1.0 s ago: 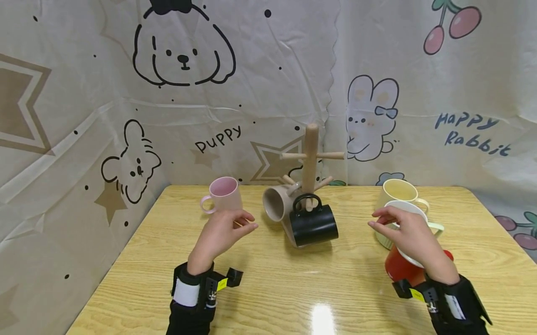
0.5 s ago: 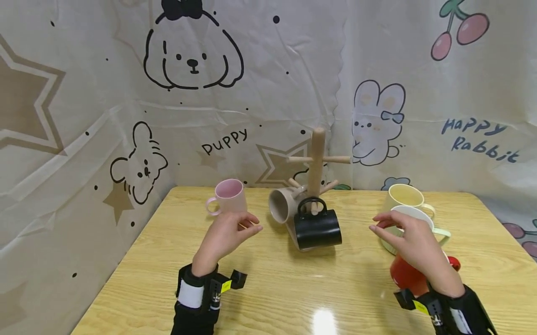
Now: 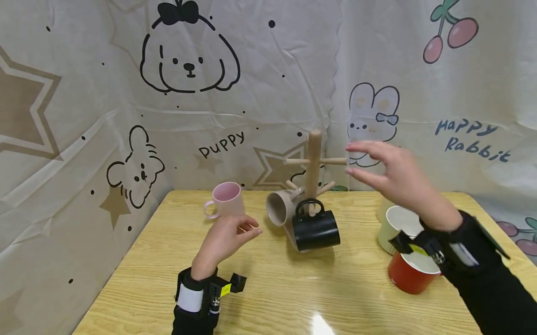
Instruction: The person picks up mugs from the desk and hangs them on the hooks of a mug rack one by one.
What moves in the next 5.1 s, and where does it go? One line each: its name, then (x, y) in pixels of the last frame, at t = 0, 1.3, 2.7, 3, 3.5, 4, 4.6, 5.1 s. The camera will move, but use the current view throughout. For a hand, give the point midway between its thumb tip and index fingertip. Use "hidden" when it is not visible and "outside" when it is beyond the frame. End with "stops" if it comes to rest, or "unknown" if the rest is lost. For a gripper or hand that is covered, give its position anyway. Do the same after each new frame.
right hand: (337, 163) (300, 144) (307, 140) (306, 139) (360, 145) (367, 225) (367, 224) (376, 220)

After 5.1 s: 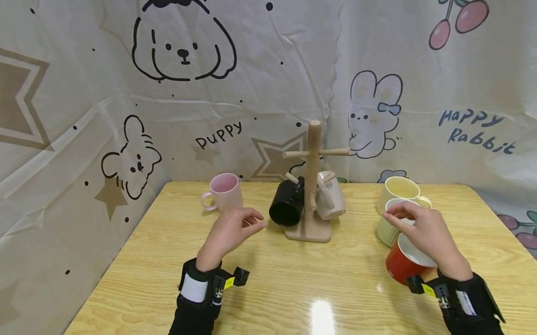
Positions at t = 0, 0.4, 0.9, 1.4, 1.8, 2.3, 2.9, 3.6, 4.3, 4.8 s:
pink mug: (226, 192) (226, 192) (226, 192) (226, 192) (226, 192) (229, 193) (236, 201) (271, 213) (335, 230) (339, 240)
left hand: (259, 221) (260, 222) (231, 207) (192, 195) (201, 198) (207, 194) (209, 193) (239, 201) (293, 217) (298, 224)
right hand: (375, 214) (371, 217) (369, 221) (367, 223) (364, 225) (362, 227) (364, 225) (365, 224) (366, 222) (361, 208)

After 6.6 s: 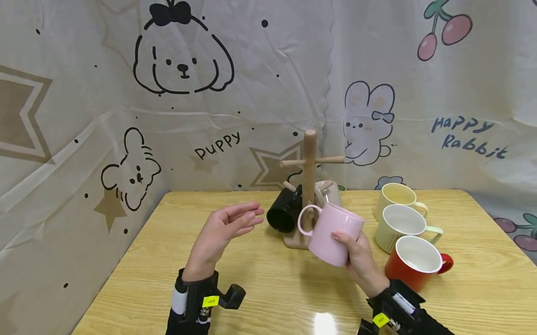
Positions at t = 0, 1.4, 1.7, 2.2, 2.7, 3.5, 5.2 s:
pink mug: (335, 234) (315, 232) stops
left hand: (253, 207) (258, 212) (260, 212) (256, 211) (251, 209) (250, 213) (255, 225)
right hand: (327, 223) (312, 231) (312, 233) (341, 218) (364, 204) (355, 218) (425, 256)

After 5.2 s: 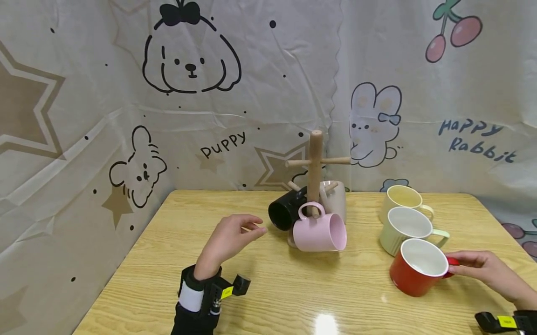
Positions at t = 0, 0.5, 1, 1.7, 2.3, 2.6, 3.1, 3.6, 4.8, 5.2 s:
red mug: (419, 267) (419, 267) (420, 268) (362, 229) (305, 239) (302, 240) (299, 242) (299, 242) (263, 196) (271, 185)
left hand: (260, 224) (261, 225) (261, 225) (264, 226) (264, 225) (264, 212) (284, 214) (299, 228) (252, 182) (261, 172)
right hand: (430, 259) (432, 259) (433, 256) (383, 223) (326, 225) (323, 230) (321, 231) (320, 229) (374, 198) (371, 200)

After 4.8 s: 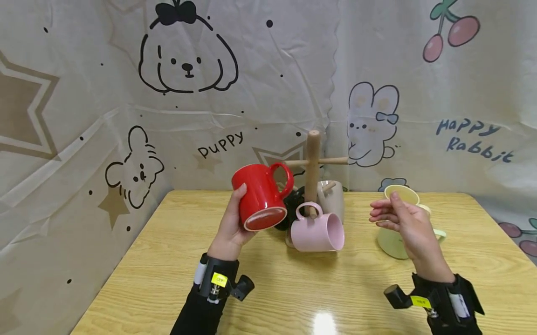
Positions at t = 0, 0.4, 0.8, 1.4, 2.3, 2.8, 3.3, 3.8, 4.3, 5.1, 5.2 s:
red mug: (259, 196) (269, 185) (283, 184) (293, 185) (288, 185) stops
left hand: (249, 183) (258, 172) (270, 174) (274, 178) (243, 186) (230, 189) (241, 201) (246, 215) (247, 217) stops
right hand: (371, 199) (368, 200) (368, 201) (363, 203) (364, 203) (368, 203) (365, 204) (358, 208) (357, 208) (365, 202) (363, 191)

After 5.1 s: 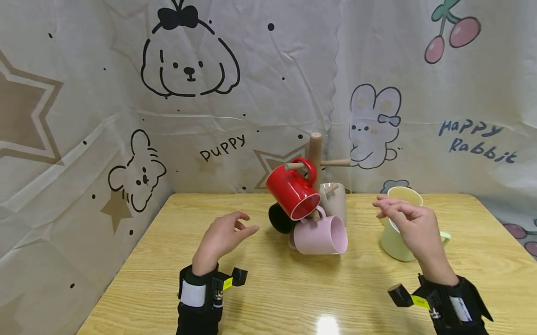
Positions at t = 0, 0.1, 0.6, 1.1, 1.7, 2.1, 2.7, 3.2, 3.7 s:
left hand: (249, 222) (249, 222) (255, 225) (259, 228) stops
right hand: (368, 204) (366, 193) (313, 150) (301, 147) (304, 148) (303, 150) (299, 147) (327, 128) (363, 197)

